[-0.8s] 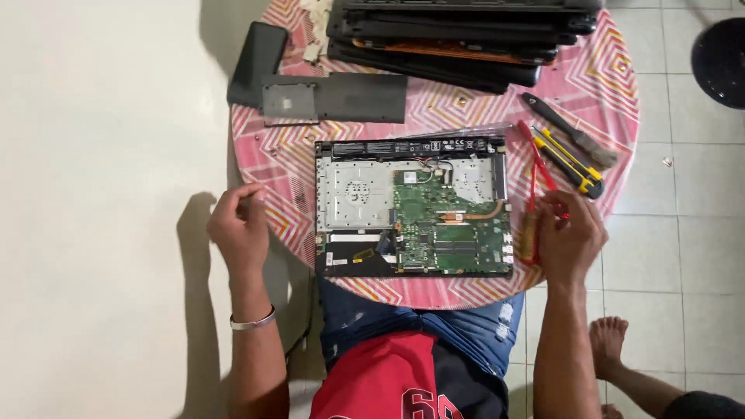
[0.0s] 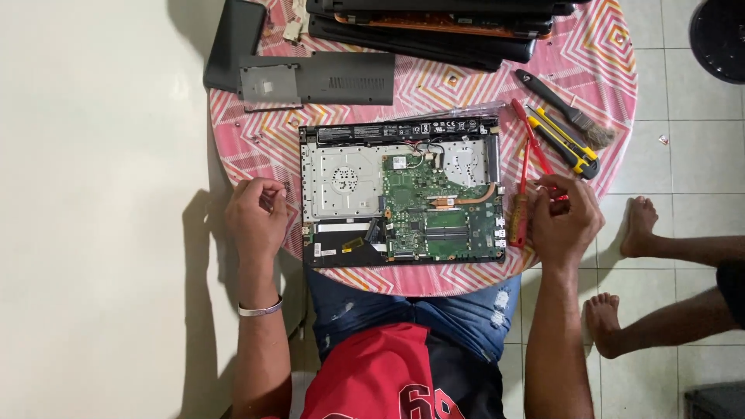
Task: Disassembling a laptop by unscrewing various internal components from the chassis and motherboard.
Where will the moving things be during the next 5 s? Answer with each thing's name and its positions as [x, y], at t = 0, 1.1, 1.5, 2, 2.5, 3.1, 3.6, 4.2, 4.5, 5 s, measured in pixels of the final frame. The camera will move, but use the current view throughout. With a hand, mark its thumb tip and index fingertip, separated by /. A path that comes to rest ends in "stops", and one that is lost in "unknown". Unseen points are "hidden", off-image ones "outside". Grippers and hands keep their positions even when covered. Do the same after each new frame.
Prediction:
red screwdriver with yellow handle: [520, 199] [520, 199] [520, 199] [520, 199] [520, 199] [520, 199] [566, 206] [606, 259] [598, 273] [611, 286]
left hand: [280, 193]/[280, 191] [270, 181]/[268, 192] [273, 180]/[270, 189] [264, 186]/[262, 186] [262, 188]/[267, 182] [263, 191]/[267, 185] [268, 192]/[268, 191] [313, 194]/[296, 196] [454, 246]/[451, 234] [503, 251]/[523, 243]
right hand: [545, 191]/[543, 180] [554, 196]/[555, 184] [543, 193]/[547, 184] [539, 194]/[540, 185] [543, 202]/[532, 183] [532, 214]/[513, 206] [556, 210]/[574, 207] [615, 262]/[633, 258] [608, 273]/[627, 270] [630, 289]/[640, 280]

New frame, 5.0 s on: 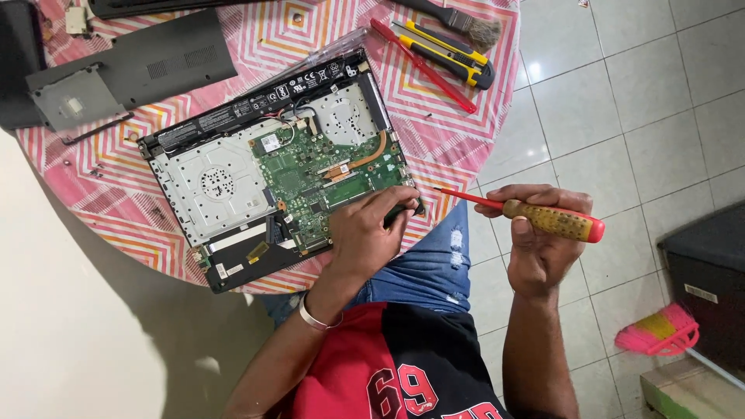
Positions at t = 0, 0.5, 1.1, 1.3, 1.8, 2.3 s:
red screwdriver with yellow handle: [520, 211] [497, 228] [476, 227] [473, 229] [462, 221] [466, 216]
right hand: [526, 218]/[540, 199] [495, 234]/[508, 214] [472, 236]/[484, 222] [464, 237]/[479, 223] [448, 222]/[462, 209] [446, 227]/[462, 203]

